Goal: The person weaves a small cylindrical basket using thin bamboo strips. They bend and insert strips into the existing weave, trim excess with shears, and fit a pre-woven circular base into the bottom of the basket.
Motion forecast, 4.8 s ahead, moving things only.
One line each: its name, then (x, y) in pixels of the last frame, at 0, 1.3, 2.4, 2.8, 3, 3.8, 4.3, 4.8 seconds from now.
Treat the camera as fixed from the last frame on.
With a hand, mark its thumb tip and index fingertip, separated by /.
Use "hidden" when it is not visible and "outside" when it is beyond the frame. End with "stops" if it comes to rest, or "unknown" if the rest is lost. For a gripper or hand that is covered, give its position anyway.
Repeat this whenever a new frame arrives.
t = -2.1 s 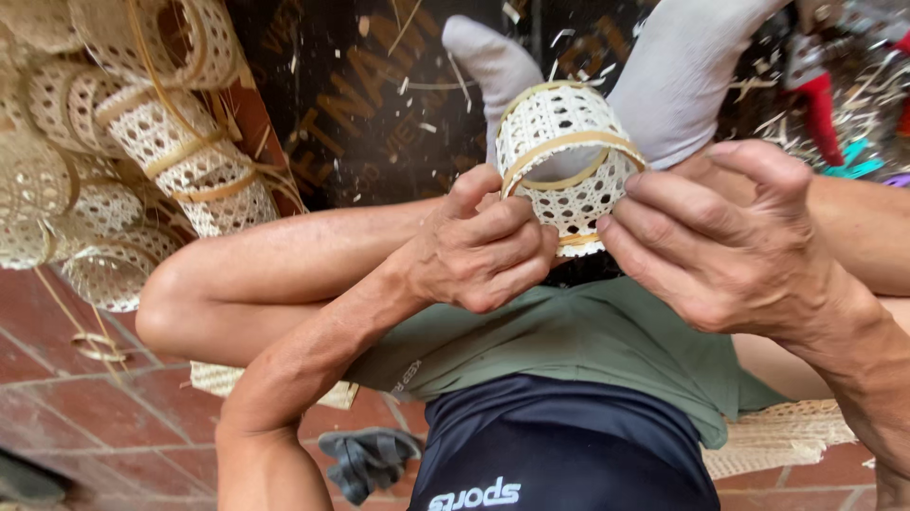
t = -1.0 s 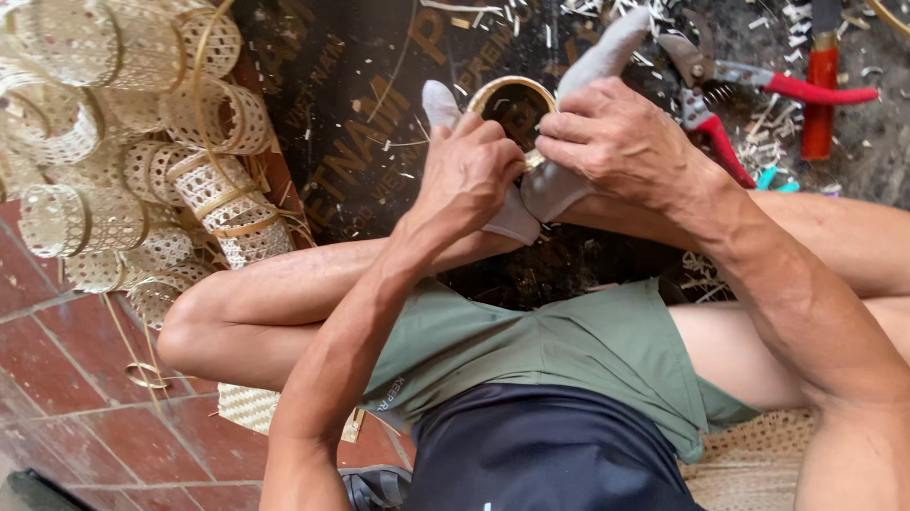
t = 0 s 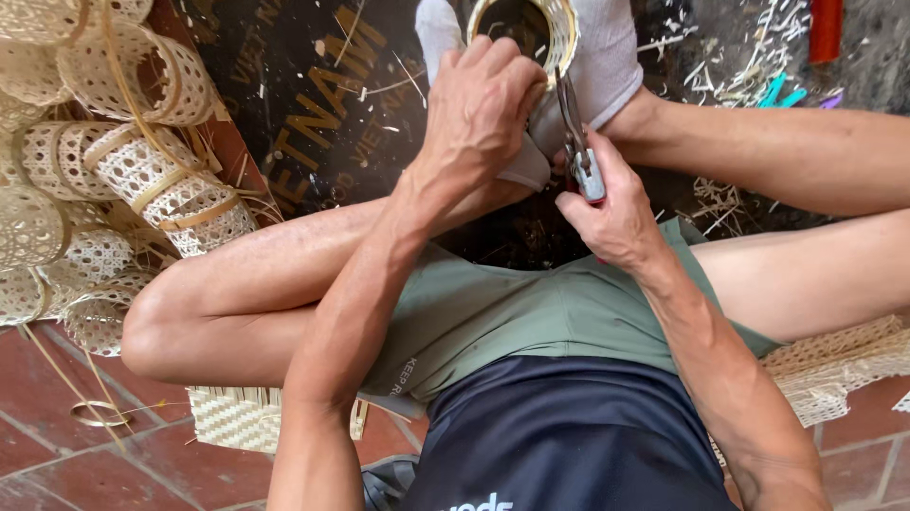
small cylindrical woven bamboo basket: (523, 31) (512, 17) (518, 5) (530, 50) (532, 60) (522, 12) (520, 3) (521, 5)
red-handled shears: (580, 149) outside outside stops
left hand: (540, 93)/(536, 86) (523, 89)/(528, 77) (527, 80)/(532, 51) (513, 151)/(521, 110) (513, 165)/(522, 121) (522, 83)/(520, 60) (518, 79)/(516, 56) (485, 12)/outside
right hand: (564, 193)/(572, 132) outside (572, 46)/(559, 26) (591, 116)/(572, 93) (586, 127)/(568, 108) (561, 76)/(545, 48) (555, 58)/(549, 46) outside

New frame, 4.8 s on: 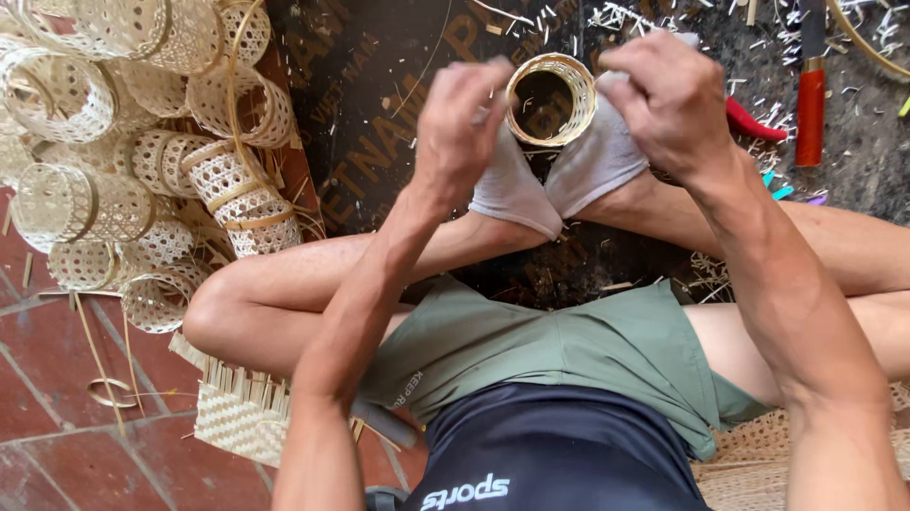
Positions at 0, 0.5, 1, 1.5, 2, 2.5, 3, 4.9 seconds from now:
left hand: (521, 103)/(513, 64) (533, 81)/(519, 74) (524, 112)/(512, 87) (525, 121)/(516, 75) (523, 125)/(513, 78) (513, 108)/(517, 78) (518, 93)/(517, 86) outside
right hand: (589, 90)/(587, 72) (558, 73)/(561, 64) (586, 103)/(591, 91) (578, 123)/(584, 90) (572, 142)/(579, 99) (560, 65)/(571, 41) (551, 53)/(567, 61) outside

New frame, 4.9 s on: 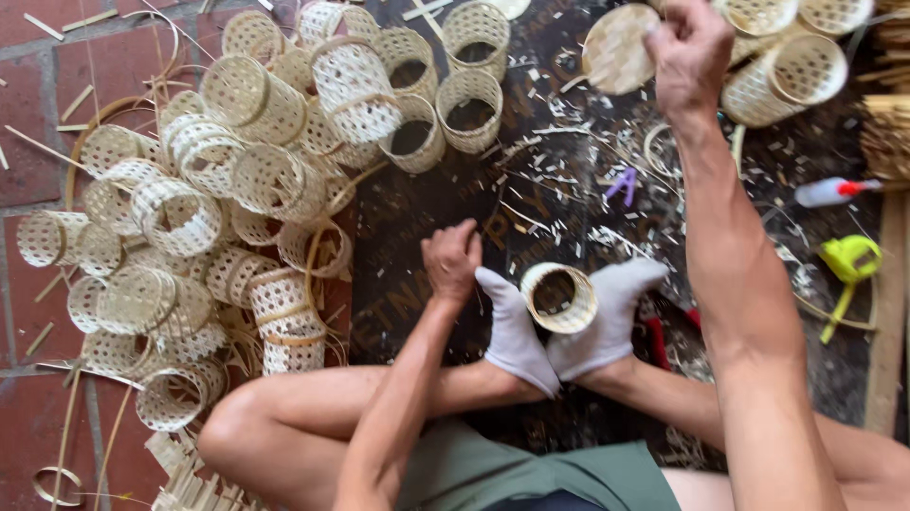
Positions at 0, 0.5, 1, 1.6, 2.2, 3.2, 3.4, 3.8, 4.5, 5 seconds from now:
round woven bamboo base: (623, 48) (551, 260) (568, 301) (562, 300) (561, 299) (567, 296) stops
left hand: (482, 216)/(480, 200) (527, 258)/(533, 251) (537, 300)/(530, 286) (538, 302)/(529, 284) (546, 319)/(530, 277) (559, 309)/(546, 253) (557, 309)/(543, 263) (558, 308)/(547, 270) (566, 304)/(542, 255) (570, 299)/(549, 255)
right hand: (638, 0)/outside (635, 203)/(637, 200) (594, 295)/(592, 291) (584, 297)/(594, 294) (568, 298)/(580, 299) (562, 307)/(580, 298) (562, 303)/(570, 292) (563, 301)/(572, 293) (579, 299)/(580, 287) (582, 312)/(569, 286)

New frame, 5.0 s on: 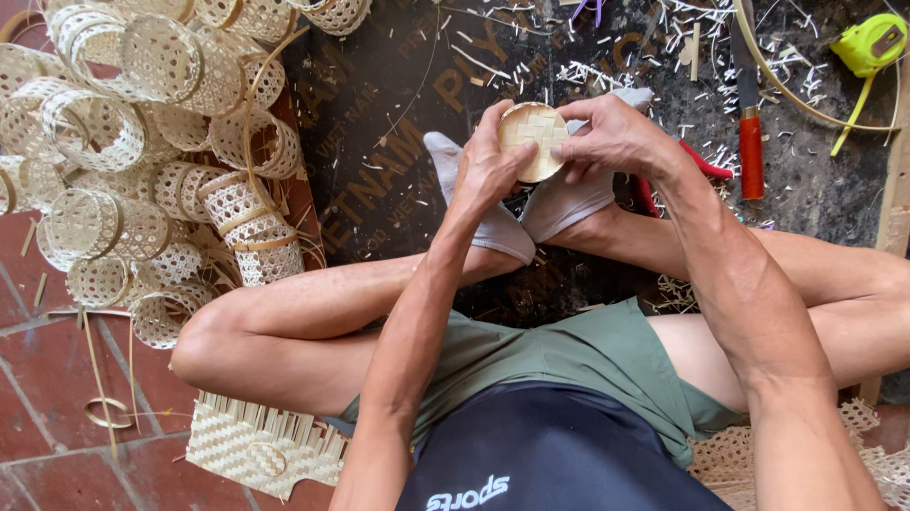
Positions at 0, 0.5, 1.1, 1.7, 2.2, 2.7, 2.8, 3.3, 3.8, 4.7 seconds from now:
small cylindrical woven bamboo basket: (533, 143) (532, 157) (540, 145) (523, 169) (530, 164) (511, 81) (516, 76) (493, 66) (514, 59) (498, 110)
round woven bamboo base: (533, 141) (532, 157) (537, 147) (523, 176) (529, 169) (513, 127) (509, 118) (491, 70) hidden hidden
left hand: (534, 141)/(508, 96) (549, 145)/(523, 103) (513, 148)/(501, 123) (507, 184)/(491, 161) (504, 165)/(491, 161) (476, 120)/(475, 111) (478, 122)/(481, 114) (468, 113)/(463, 103) (477, 61)/(474, 33) (523, 133)/(510, 138)
right hand: (546, 149)/(533, 126) (555, 146)/(541, 138) (573, 137)/(562, 137) (556, 169)/(557, 157) (566, 164)/(569, 164) (566, 90)/(552, 73) (573, 58)/(559, 37) (548, 43)/(533, 25) (482, 80)/(492, 82) (507, 85)/(498, 69)

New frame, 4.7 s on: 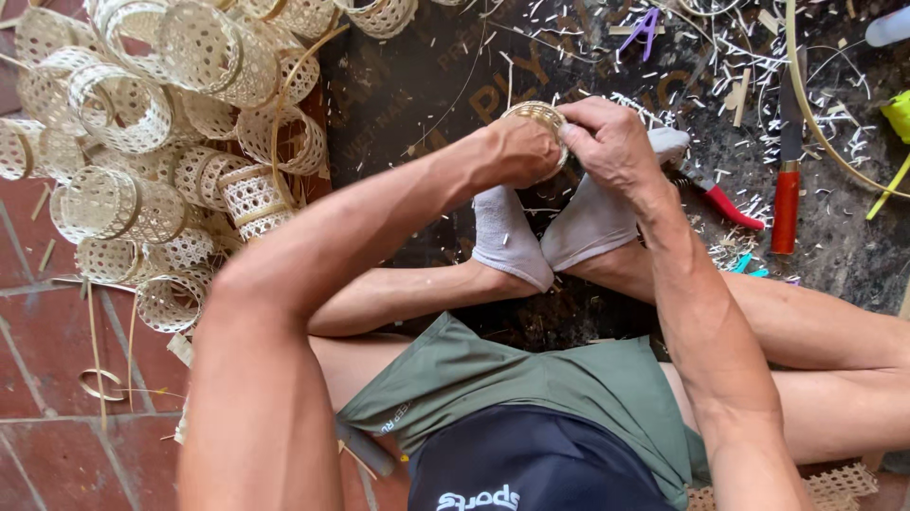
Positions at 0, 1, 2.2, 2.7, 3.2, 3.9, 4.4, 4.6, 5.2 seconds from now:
small cylindrical woven bamboo basket: (533, 138) (525, 147) (530, 141) (550, 160) (546, 158) (548, 174) (566, 167) (574, 154) (563, 157)
round woven bamboo base: hidden (525, 151) (536, 135) (550, 157) (546, 157) (548, 173) (570, 169) (580, 161) (564, 162)
left hand: (555, 162)/(541, 164) (497, 139)/(485, 137) (490, 128)/(486, 97) (537, 169)/(533, 127) (526, 159)/(532, 127) (541, 141)/(546, 126) (553, 164)/(544, 128) (553, 157)/(518, 116) (552, 179)/(538, 137)
right hand: (548, 116)/(540, 98) (549, 119)/(543, 107) (572, 173)/(557, 170) (556, 164)/(553, 137) (547, 156)/(558, 136) (557, 162)/(553, 148) (570, 182)/(579, 141) (576, 171)/(592, 132) (558, 168)/(579, 130)

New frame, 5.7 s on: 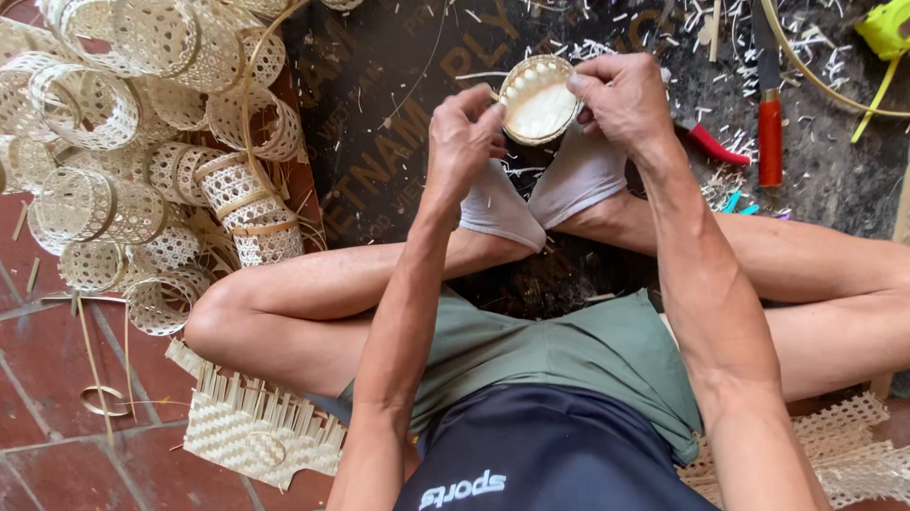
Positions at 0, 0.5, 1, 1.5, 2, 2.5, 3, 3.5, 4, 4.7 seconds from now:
thin curved bamboo strip: (246, 85) (246, 85) (246, 85) (246, 85) (246, 85) (229, 97) (266, 54) (580, 211) (515, 240) (620, 229)
left hand: (505, 102)/(503, 106) (510, 112)/(506, 117) (520, 133)/(503, 114) (504, 140)/(483, 123) (238, 331)/(226, 325) (371, 350)/(393, 303) (181, 118)/(179, 130) (456, 196)/(432, 154) (403, 192)/(370, 157) (567, 255)/(562, 216)
right hand: (557, 64)/(554, 61) (561, 85)/(567, 86) (560, 114)/(568, 86) (581, 96)/(584, 75) (612, 72)/(608, 85) (630, 78)/(627, 84) (622, 72)/(605, 77) (750, 147)/(786, 107) (680, 180)/(707, 135) (676, 155)/(667, 165)

